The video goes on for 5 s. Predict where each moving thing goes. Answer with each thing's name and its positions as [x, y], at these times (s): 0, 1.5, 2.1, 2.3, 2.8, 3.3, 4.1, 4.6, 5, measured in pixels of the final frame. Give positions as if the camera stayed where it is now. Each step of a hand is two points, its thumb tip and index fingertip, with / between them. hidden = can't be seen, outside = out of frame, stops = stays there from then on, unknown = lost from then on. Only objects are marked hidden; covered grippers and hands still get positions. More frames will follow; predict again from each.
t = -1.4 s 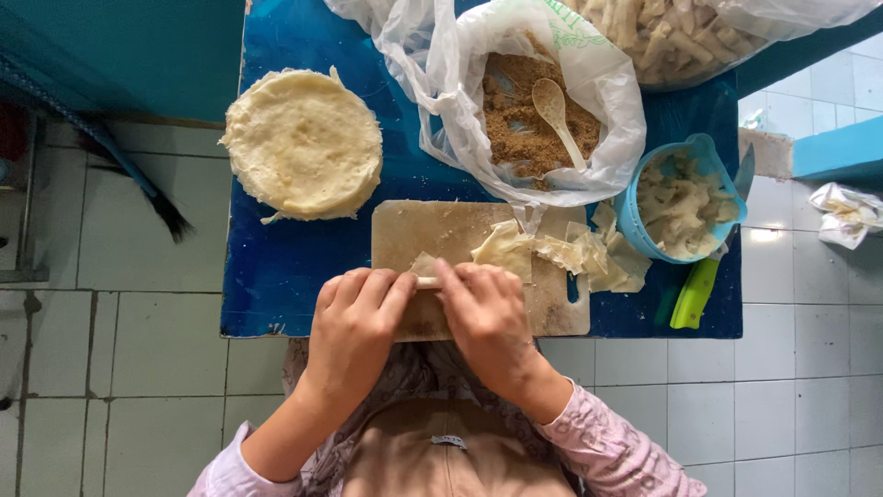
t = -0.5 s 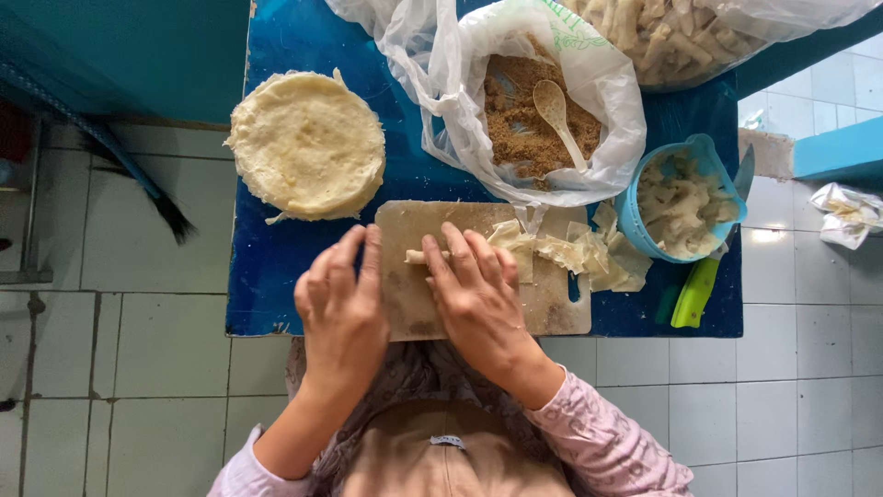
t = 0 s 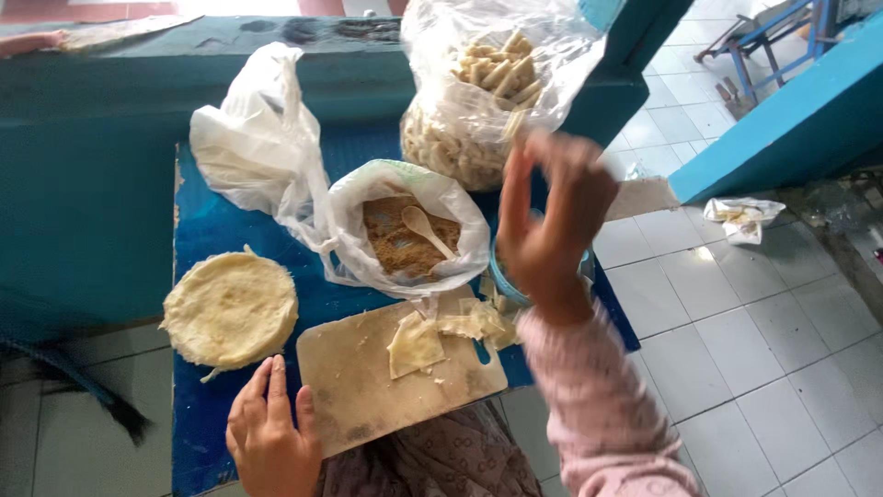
thin pastry wrapper piece: hidden [413, 369] [370, 381] [372, 389] [365, 396] [353, 409] [344, 409] [357, 414] [369, 401]
left hand: [307, 384]/[276, 357] [412, 375]/[413, 348] [365, 398]/[360, 386] [377, 407]/[359, 384] [381, 407]/[371, 398] [374, 410]/[365, 402] [365, 411]/[361, 403] [365, 415]/[358, 407] [360, 402]/[354, 392]
right hand: [507, 161]/[525, 144] [439, 369]/[428, 343] [399, 383]/[392, 339] [398, 393]/[391, 348] [401, 399]/[388, 362] [386, 416]/[379, 404] [376, 421]/[377, 408] [399, 405]/[402, 399] [415, 392]/[413, 382]

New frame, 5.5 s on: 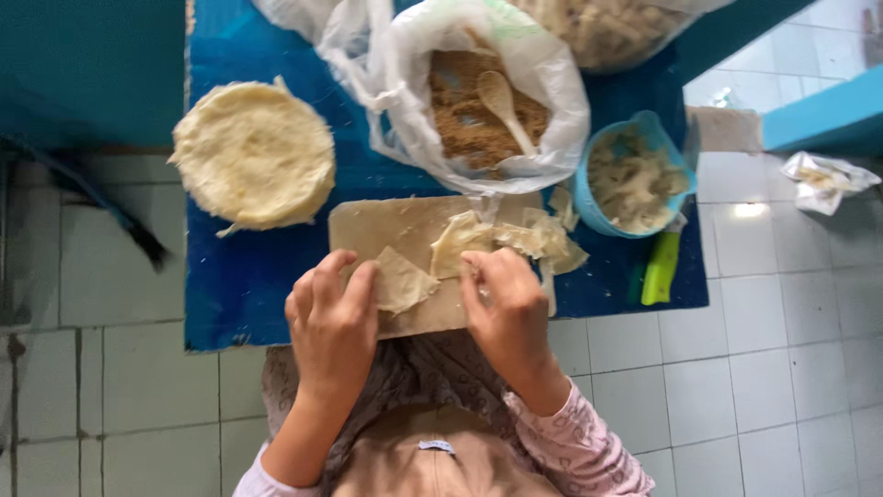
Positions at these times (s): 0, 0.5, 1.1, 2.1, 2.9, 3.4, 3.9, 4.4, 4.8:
small plastic spoon: [505, 112] [505, 112] [505, 112] [505, 112] [498, 103] [512, 116] [503, 132] [438, 269] [420, 292]
left hand: [373, 288]/[368, 263] [399, 324]/[385, 285] [377, 316]/[366, 293] [365, 291]/[344, 265] [372, 286]/[355, 277] [376, 287]/[360, 279] [377, 289]/[366, 283] [381, 288]/[374, 283] [386, 285]/[382, 278]
right hand: [470, 265]/[472, 251] [590, 239]/[600, 212] [470, 287]/[419, 255] [604, 263]/[611, 209] [516, 136]/[524, 135] [549, 115]/[542, 112] [566, 128]/[551, 126] [495, 266]/[484, 257] [468, 327]/[455, 315]

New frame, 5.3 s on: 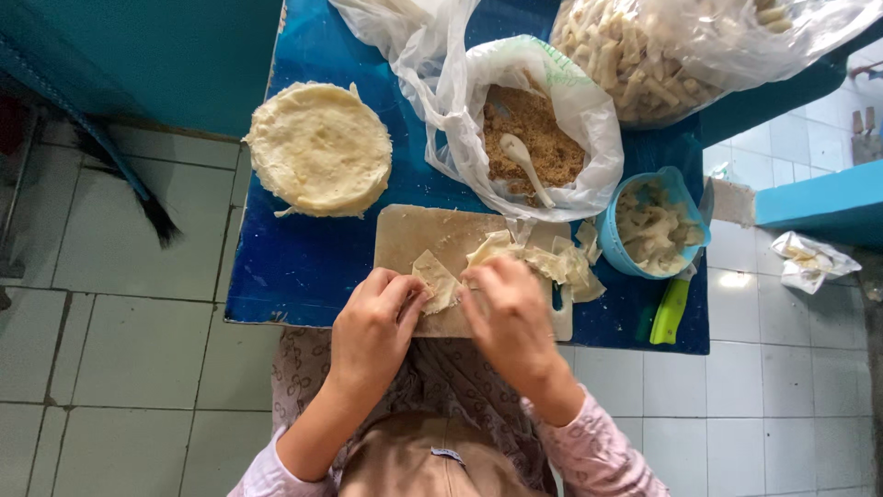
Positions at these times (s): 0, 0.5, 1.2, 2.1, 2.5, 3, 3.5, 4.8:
left hand: [424, 295]/[417, 290] [421, 302]/[415, 293] [425, 305]/[427, 284] [428, 293]/[418, 284] [416, 300]/[412, 288] [407, 297]/[416, 281] [402, 323]/[409, 298] [408, 316]/[413, 271]
right hand: [471, 285]/[477, 265] [454, 294]/[454, 274] [442, 303]/[442, 288] [444, 299]/[451, 294] [443, 303]/[443, 292] [441, 297]/[442, 284] [441, 318]/[439, 295] [439, 307]/[435, 265]

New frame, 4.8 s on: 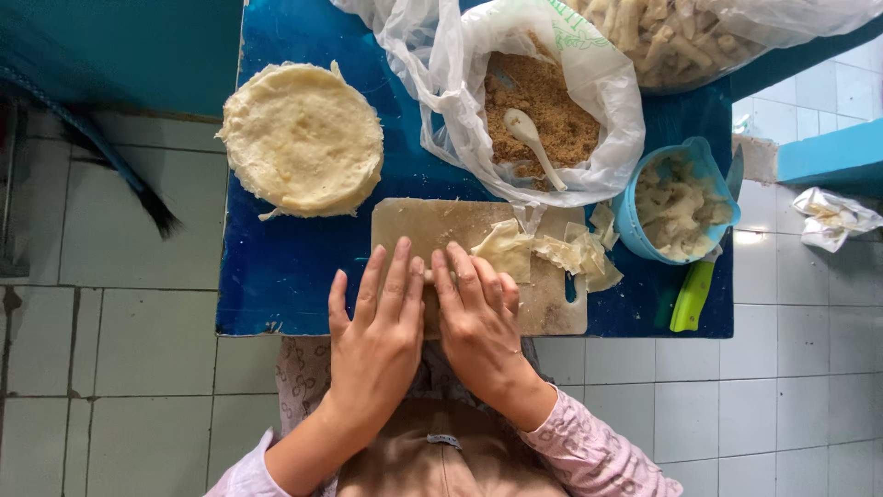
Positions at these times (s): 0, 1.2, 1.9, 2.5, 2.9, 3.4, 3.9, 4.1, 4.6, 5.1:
thin pastry wrapper piece: hidden hidden [618, 256] [586, 263] [528, 285] [509, 287] [477, 269] [470, 272] [468, 291] [450, 284]
left hand: [412, 310]/[416, 262] [313, 249]/[270, 223] [389, 264]/[381, 242] [481, 265]/[478, 241] [495, 279]/[503, 269] [470, 285]/[479, 275] [453, 270]/[452, 256] [451, 273]/[453, 260] [443, 279]/[431, 264] [398, 289]/[421, 269]

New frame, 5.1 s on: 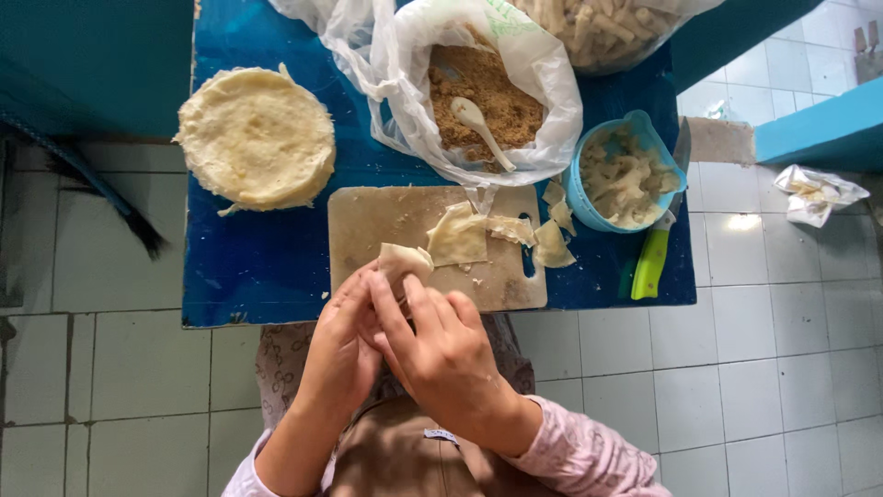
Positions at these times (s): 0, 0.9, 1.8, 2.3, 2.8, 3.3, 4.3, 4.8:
thin pastry wrapper piece: [403, 262] [379, 251] stops
small pastry wrapper scrap: [552, 246] [552, 246] [576, 256] [524, 288] [479, 330] [380, 282] [385, 276] [385, 276]
left hand: [367, 280]/[390, 260] [361, 258]/[354, 241] [461, 300]/[473, 279] [484, 303]/[493, 290] [455, 338]/[455, 324] [367, 284]/[356, 270] [351, 278]/[321, 260] [372, 272]/[350, 251]
right hand: [393, 327]/[384, 278] [404, 260]/[396, 232] [581, 261]/[569, 254] [536, 296]/[530, 279] [478, 323]/[476, 314] [403, 272]/[412, 270] [573, 244]/[580, 234] [418, 259]/[381, 218]

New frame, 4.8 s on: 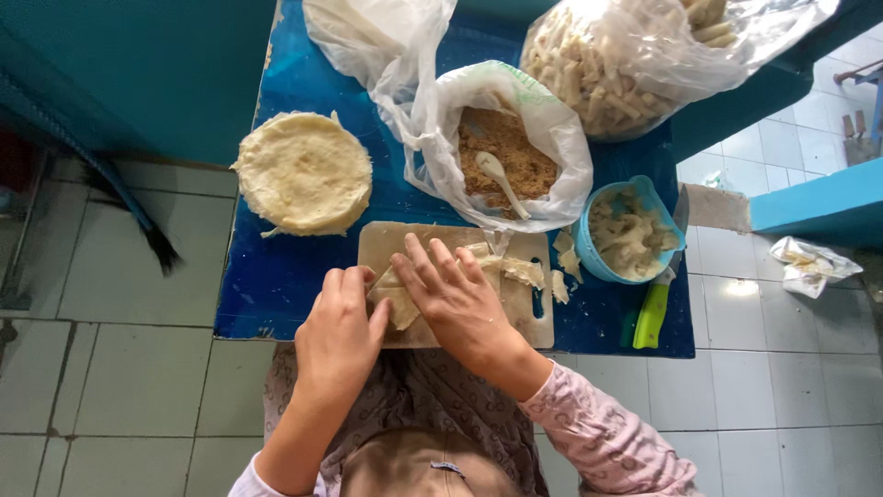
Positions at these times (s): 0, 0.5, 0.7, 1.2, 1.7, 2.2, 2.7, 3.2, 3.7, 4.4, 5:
small plastic spoon: [501, 179] [501, 179] [501, 179] [501, 179] [512, 172] [509, 181] [432, 293] [450, 280] [523, 214] stops
thin pastry wrapper piece: [388, 283] [388, 283] [388, 283] [388, 283] [388, 283] [388, 283] [388, 283] [388, 283] [407, 276] stops
left hand: [387, 302]/[368, 280] [387, 289]/[372, 276] [376, 279]/[368, 275] [377, 282]/[362, 279] [383, 296]/[370, 271] [383, 294]/[372, 265] [386, 295]/[371, 260] [390, 291]/[379, 259] [397, 299]/[390, 292] [405, 302]/[397, 296] [405, 342]/[396, 300]
right hand: [431, 294]/[401, 252] [468, 267]/[448, 227] [576, 280]/[583, 233] [526, 240]/[529, 235] [530, 189]/[529, 185] [552, 195]/[545, 191] [474, 308]/[470, 301] [497, 302]/[494, 293] [444, 277]/[447, 268] [431, 292]/[428, 279] [443, 329]/[422, 300]

